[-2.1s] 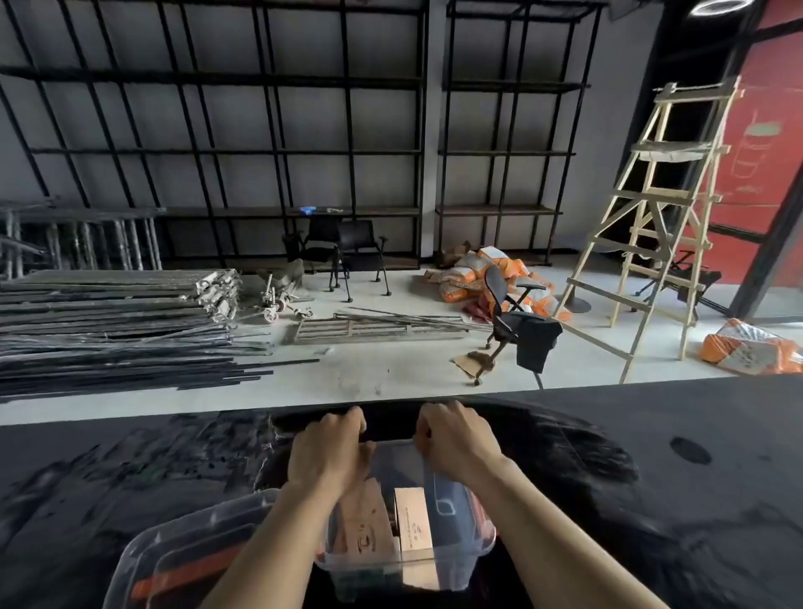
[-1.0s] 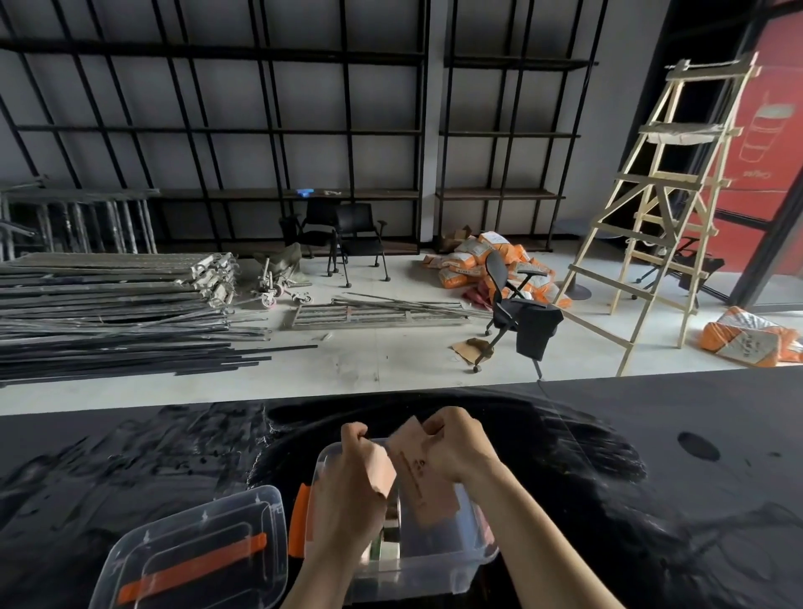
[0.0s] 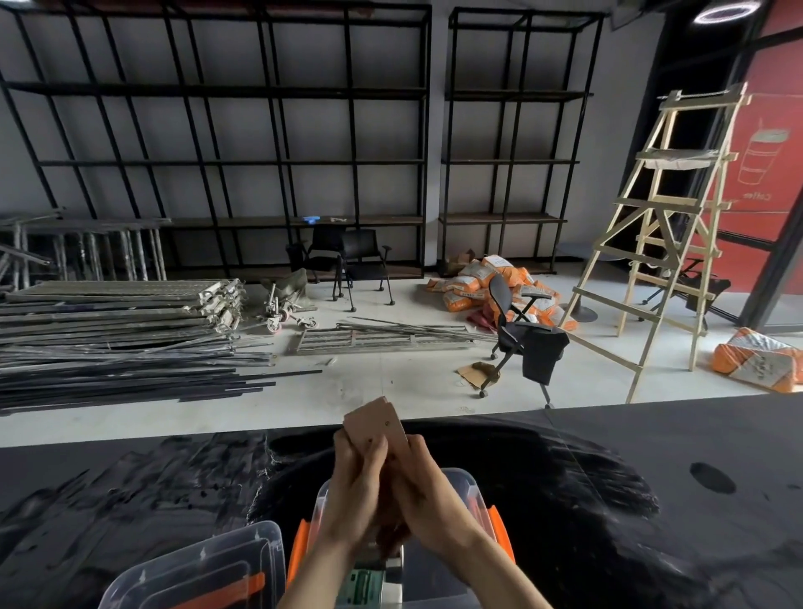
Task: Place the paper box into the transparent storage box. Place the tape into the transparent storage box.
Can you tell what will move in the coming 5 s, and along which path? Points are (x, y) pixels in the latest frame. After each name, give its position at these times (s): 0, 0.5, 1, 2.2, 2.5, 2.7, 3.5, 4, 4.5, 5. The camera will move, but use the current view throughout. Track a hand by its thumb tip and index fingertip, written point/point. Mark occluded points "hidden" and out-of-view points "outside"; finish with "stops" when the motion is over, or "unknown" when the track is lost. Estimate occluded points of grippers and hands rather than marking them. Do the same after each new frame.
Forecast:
stack of brown paper packets: (379, 439) (402, 454) (394, 479) (447, 561) (449, 570) (451, 571) (449, 578) (434, 588) stops
dark metal can: hidden hidden hidden (370, 546) (370, 546) (370, 546) (370, 546) (370, 541) (371, 535) (353, 534)
green bottle with white cap: (369, 588) (369, 588) (369, 588) (369, 588) (369, 588) (369, 588) (369, 588) (369, 588) (369, 588) (348, 589)
left hand: (382, 442)/(375, 433) (390, 460)/(385, 449) (372, 441)/(362, 455) (447, 541)/(442, 547) (447, 575)/(431, 575) (439, 581)/(427, 572) (436, 598)/(436, 541) (389, 545)/(408, 529) (355, 536)/(357, 521) (333, 503)/(334, 465)
right hand: (394, 476)/(389, 465) (411, 446)/(412, 441) (414, 424)/(392, 469) (475, 488)/(471, 521) (477, 485)/(472, 516) (477, 486)/(474, 512) (495, 560)/(520, 513) (512, 534)/(503, 530) (417, 549)/(418, 571) (385, 604)/(383, 590)

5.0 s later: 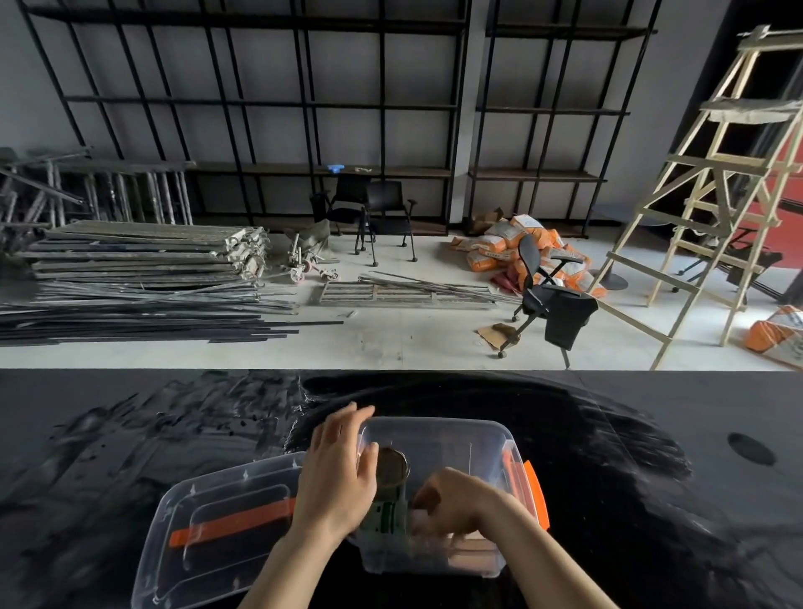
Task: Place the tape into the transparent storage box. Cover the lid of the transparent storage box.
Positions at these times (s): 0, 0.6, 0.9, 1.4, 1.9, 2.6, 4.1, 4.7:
clear lid with orange handle: (228, 525) (228, 525) (228, 525) (228, 525) (228, 529) (400, 359) (439, 468) (438, 478)
green bottle with white cap: (386, 517) (390, 526) (378, 531) stops
left hand: (373, 440)/(373, 405) (361, 448)/(360, 414) (362, 448)/(360, 414) (234, 454)/(222, 440) (165, 515)/(149, 540) (319, 338)/(308, 336) (383, 444)/(360, 425) (372, 452)/(359, 437)
right hand: (419, 534)/(415, 522) (412, 503)/(411, 498) (404, 476)/(397, 490) (277, 426)/(271, 431) (262, 498)/(302, 486) (475, 355)/(482, 337) (503, 429)/(514, 459) (494, 459)/(527, 453)

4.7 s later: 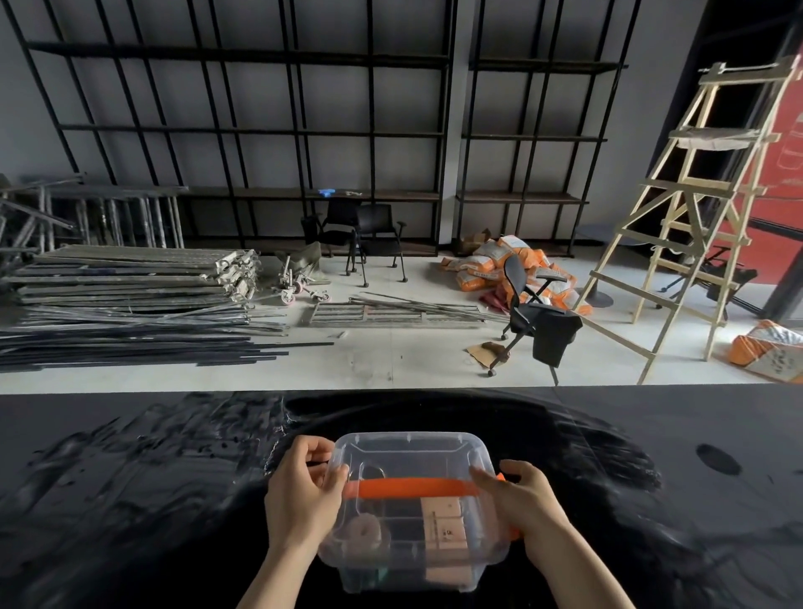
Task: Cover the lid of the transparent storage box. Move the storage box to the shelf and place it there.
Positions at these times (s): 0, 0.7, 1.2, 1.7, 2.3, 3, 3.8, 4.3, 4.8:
transparent storage box with orange latches: (412, 522) (410, 510) (410, 507) (493, 515) outside hidden hidden hidden hidden
clear lid with orange handle: (412, 493) (410, 480) (411, 477) (494, 482) outside hidden hidden hidden hidden
stack of brown paper packets: (445, 532) (442, 524) (443, 524) (597, 554) outside hidden hidden hidden hidden
dark metal can: (369, 487) (371, 477) (372, 476) (447, 479) outside hidden hidden hidden hidden
green bottle with white cap: (364, 544) (366, 531) (369, 531) (526, 550) outside hidden hidden hidden hidden
left hand: (347, 469)/(334, 454) (344, 462)/(342, 468) (345, 454)/(342, 449) (433, 455)/(406, 427) outside/(794, 539) unknown
right hand: (465, 473)/(499, 467) (480, 457)/(486, 477) (484, 454)/(478, 456) (568, 466)/(569, 450) outside unknown

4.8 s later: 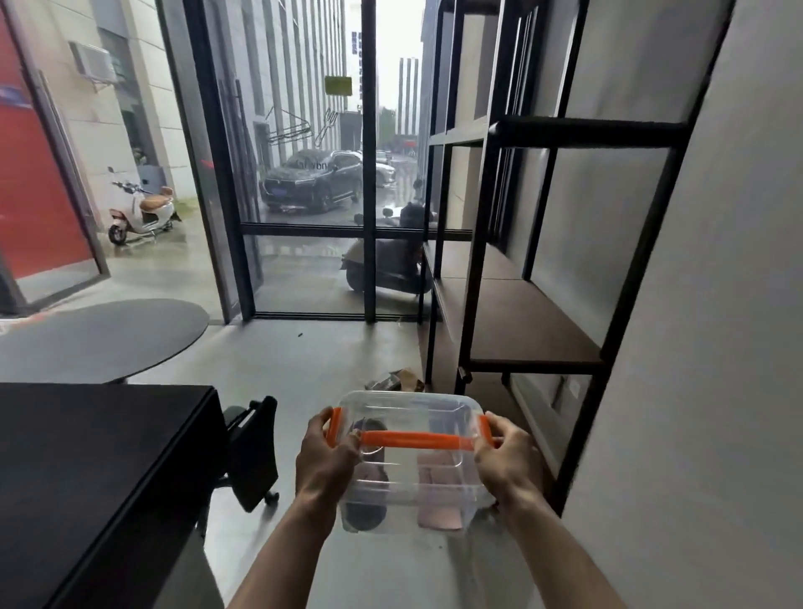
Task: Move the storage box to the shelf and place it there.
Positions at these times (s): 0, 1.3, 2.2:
transparent storage box with orange latches: (409, 471) (387, 257) (471, 268)
clear lid with orange handle: (410, 442) (387, 250) (474, 265)
stack of brown paper packets: (440, 487) (397, 262) (473, 272)
dark metal can: (368, 439) (373, 248) (471, 259)
green bottle with white cap: (365, 497) (372, 262) (461, 266)
left hand: (360, 422)/(333, 404) (369, 243)/(359, 241) (472, 256)/(473, 255)
right hand: (473, 422)/(482, 409) (409, 245)/(412, 244) (488, 269)/(492, 270)

